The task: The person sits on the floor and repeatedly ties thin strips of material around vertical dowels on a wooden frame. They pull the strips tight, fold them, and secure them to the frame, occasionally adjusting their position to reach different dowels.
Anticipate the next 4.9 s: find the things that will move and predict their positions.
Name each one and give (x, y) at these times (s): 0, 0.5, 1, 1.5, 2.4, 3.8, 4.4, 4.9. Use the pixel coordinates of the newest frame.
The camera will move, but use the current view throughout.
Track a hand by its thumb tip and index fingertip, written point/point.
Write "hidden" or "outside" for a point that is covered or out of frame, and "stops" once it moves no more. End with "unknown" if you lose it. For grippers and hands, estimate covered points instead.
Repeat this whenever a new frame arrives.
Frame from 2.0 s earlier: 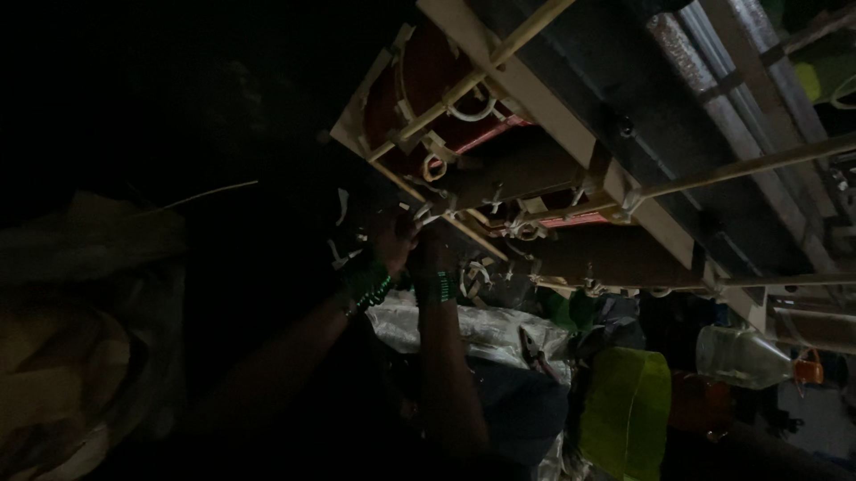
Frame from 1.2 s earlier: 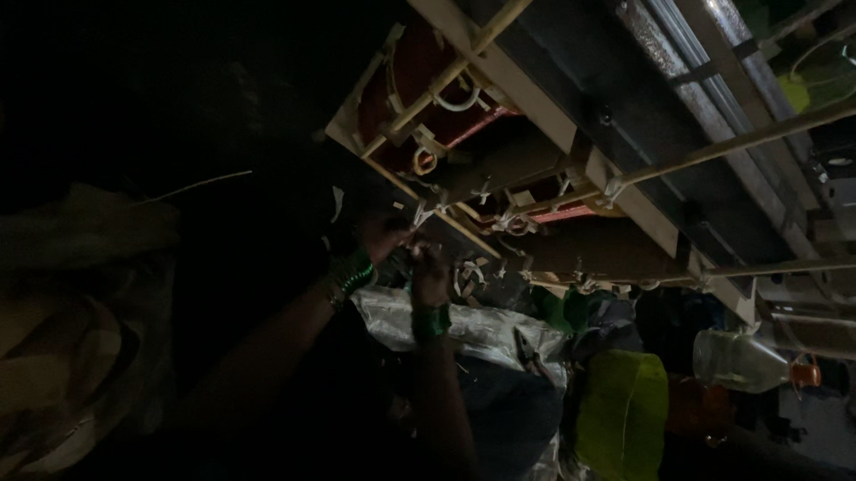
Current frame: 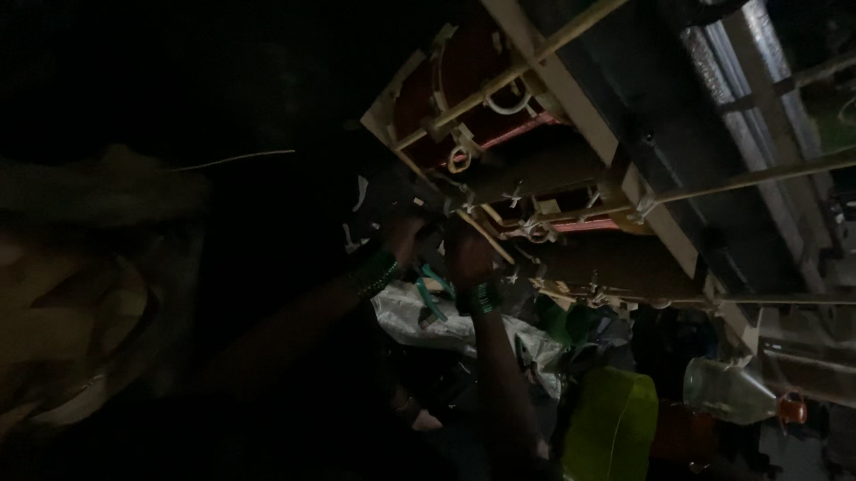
white cloth tape strip: (435, 224) (424, 237) (431, 229) (438, 221) (434, 238) (432, 225) (419, 215) (396, 228)
teal-handled cutters: (429, 287) (429, 287) (429, 287) (428, 282) (425, 272) (446, 243) (431, 260) (435, 262)
left hand: (448, 205)/(440, 206) (452, 194)/(447, 210) (449, 211)/(449, 219) (448, 209)/(437, 192) (444, 200)/(438, 188) (457, 206)/(462, 219) (434, 202)/(441, 198) (400, 90)/(418, 71)
right hand: (442, 233)/(447, 217) (455, 225)/(449, 213) (461, 225)/(463, 222) (436, 233)/(435, 224) (418, 261)/(433, 243) (425, 239)/(430, 221) (414, 247)/(427, 221) (461, 135)/(472, 131)

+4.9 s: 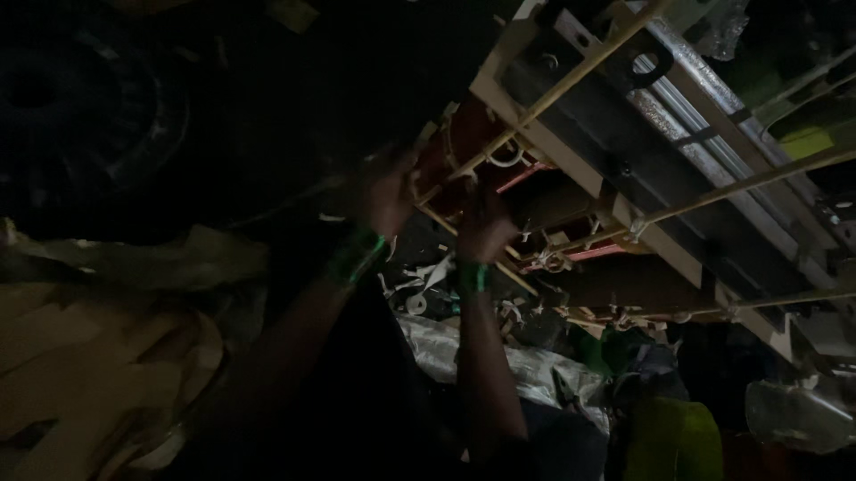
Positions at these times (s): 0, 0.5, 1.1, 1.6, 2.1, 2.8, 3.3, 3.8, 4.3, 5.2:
white cloth tape strip: (428, 277) (450, 267) (453, 194) (452, 197) (426, 223) (436, 199) (450, 190) (444, 193) (439, 199) (443, 206)
left hand: (422, 162)/(435, 145) (441, 189)/(435, 187) (448, 168)/(453, 142) (443, 182)/(441, 179) (442, 185)/(453, 198) (453, 177)/(439, 205) (441, 190)/(441, 181) (442, 203)/(457, 194) (438, 183)/(443, 174) (417, 187)/(417, 171)
right hand: (477, 190)/(485, 185) (462, 195)/(466, 190) (453, 178)/(458, 164) (451, 193)/(451, 188) (436, 216)/(440, 207) (450, 197)/(436, 206) (449, 199)/(448, 207) (490, 202)/(478, 202) (458, 213)/(453, 195) (459, 205)/(452, 189)

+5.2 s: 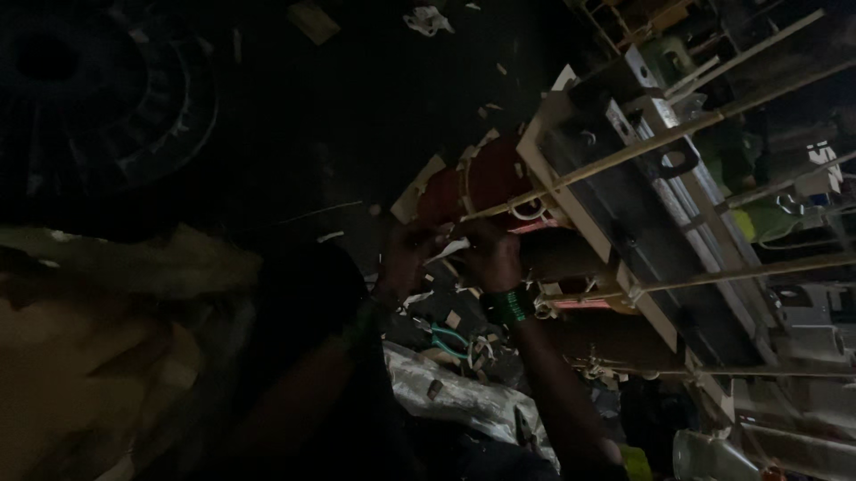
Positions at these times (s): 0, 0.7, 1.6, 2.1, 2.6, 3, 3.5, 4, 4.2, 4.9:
white cloth tape strip: (451, 249) (440, 254) (454, 269) (453, 249) (452, 239) (445, 238) (445, 238) (446, 239) (423, 241) (473, 270)
teal-handled cutters: (445, 338) (445, 338) (445, 338) (449, 312) (454, 281) (456, 268) (452, 266) (451, 259) (445, 262) (463, 389)
left hand: (435, 229)/(437, 214) (447, 225)/(457, 211) (441, 227)/(446, 210) (452, 211)/(451, 187) (457, 227)/(459, 230) (451, 225)/(458, 238) (450, 225)/(458, 240) (460, 227)/(464, 242) (429, 222)/(430, 231) (479, 244)/(483, 231)
right hand: (461, 246)/(458, 231) (457, 249)/(454, 233) (460, 283)/(470, 263) (426, 336)/(437, 319) (437, 285)/(444, 264) (453, 264)/(441, 256) (433, 260)/(435, 264) (431, 253)/(435, 266) (439, 263)/(439, 273) (497, 284)/(483, 273)

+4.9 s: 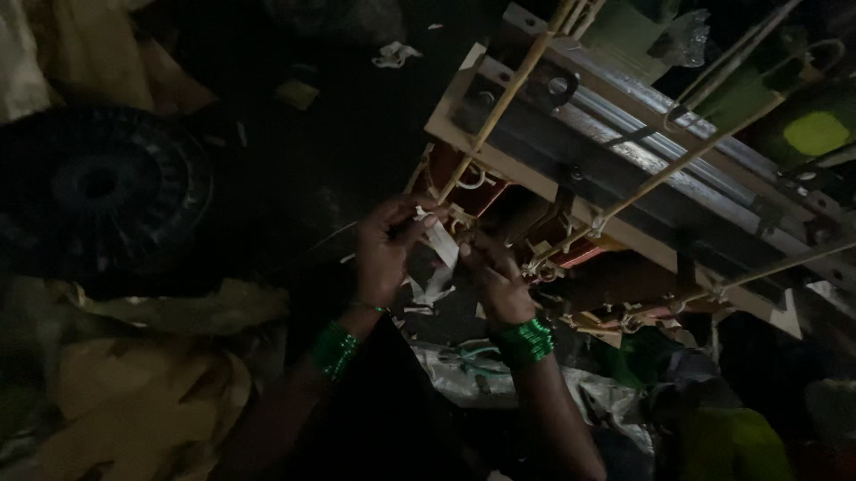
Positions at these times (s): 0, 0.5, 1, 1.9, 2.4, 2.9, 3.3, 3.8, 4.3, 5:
white cloth tape strip: (440, 243) (467, 277) (473, 266) (477, 183) (480, 170) (467, 182) (455, 187) (429, 232) (433, 225) (492, 155)
left hand: (430, 218)/(430, 206) (427, 140)/(436, 112) (476, 117)/(477, 101) (454, 216)/(453, 197) (453, 163)/(457, 156) (446, 164)/(455, 160) (448, 170)/(459, 173) (454, 164)/(458, 172) (458, 180)/(458, 185) (449, 177)/(450, 168)
right hand: (470, 251)/(460, 246) (540, 154)/(546, 119) (496, 127)/(495, 115) (466, 195)/(475, 189) (469, 179)/(485, 166) (475, 189)/(482, 173) (462, 198)/(456, 198) (462, 204)/(457, 195) (479, 176)/(465, 180) (527, 155)/(514, 170)

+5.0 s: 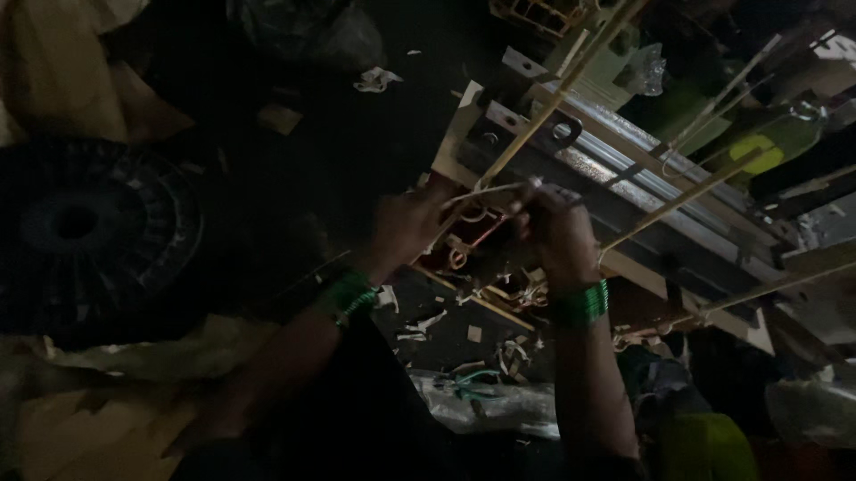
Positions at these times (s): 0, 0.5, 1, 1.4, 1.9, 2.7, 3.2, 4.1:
white cloth tape strip: (492, 191) (464, 210) (473, 229) (464, 232) (486, 229) (469, 212) (469, 205) (446, 275)
teal-handled cutters: (468, 383) (468, 383) (468, 383) (468, 383) (468, 383) (468, 383) (477, 341) (498, 243)
left hand: (449, 211)/(449, 201) (459, 217)/(460, 207) (464, 211)/(466, 205) (455, 215)/(459, 184) (456, 241)/(458, 219) (480, 216)/(474, 204) (466, 213)/(464, 209) (466, 209)/(472, 222)
right hand: (527, 192)/(515, 207) (490, 209)/(480, 194) (492, 214)/(478, 199) (478, 214)/(470, 203) (520, 216)/(512, 204) (458, 367)/(455, 355) (465, 356)/(464, 341) (487, 260)/(483, 245)

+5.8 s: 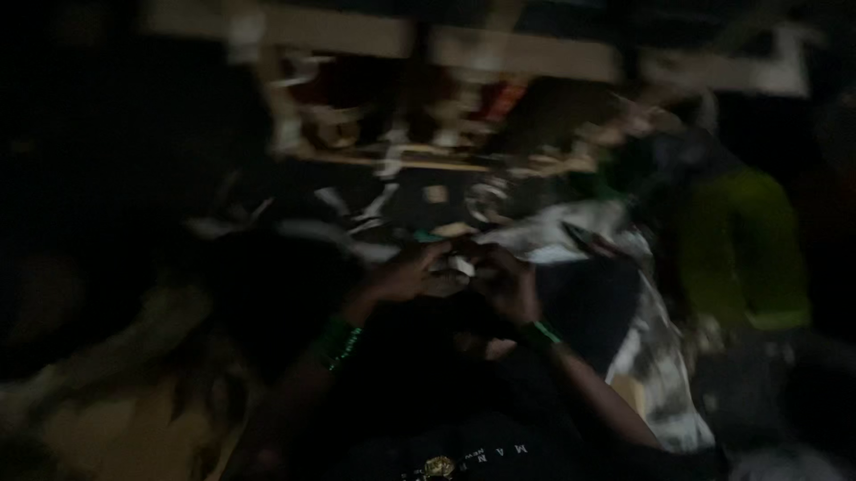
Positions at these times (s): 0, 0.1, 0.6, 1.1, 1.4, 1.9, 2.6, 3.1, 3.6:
white cloth tape strip: (460, 266) (516, 289) (497, 289) (494, 278) (506, 288) (515, 289) (510, 284) (518, 295) (535, 308)
left hand: (455, 267)/(455, 245) (496, 284)/(500, 277) (401, 238)/(394, 239) (411, 225)/(408, 226) (430, 234)/(429, 234) (447, 245)/(440, 238) (457, 245)/(451, 243) (470, 261)/(460, 256) (496, 274)/(487, 272)
right hand: (490, 249)/(477, 245) (553, 286)/(543, 276) (597, 350)/(598, 334) (592, 338)/(581, 323) (594, 341)/(592, 323) (591, 340)/(589, 322) (579, 337)/(569, 313) (592, 337)/(582, 315) (582, 349)/(585, 324)

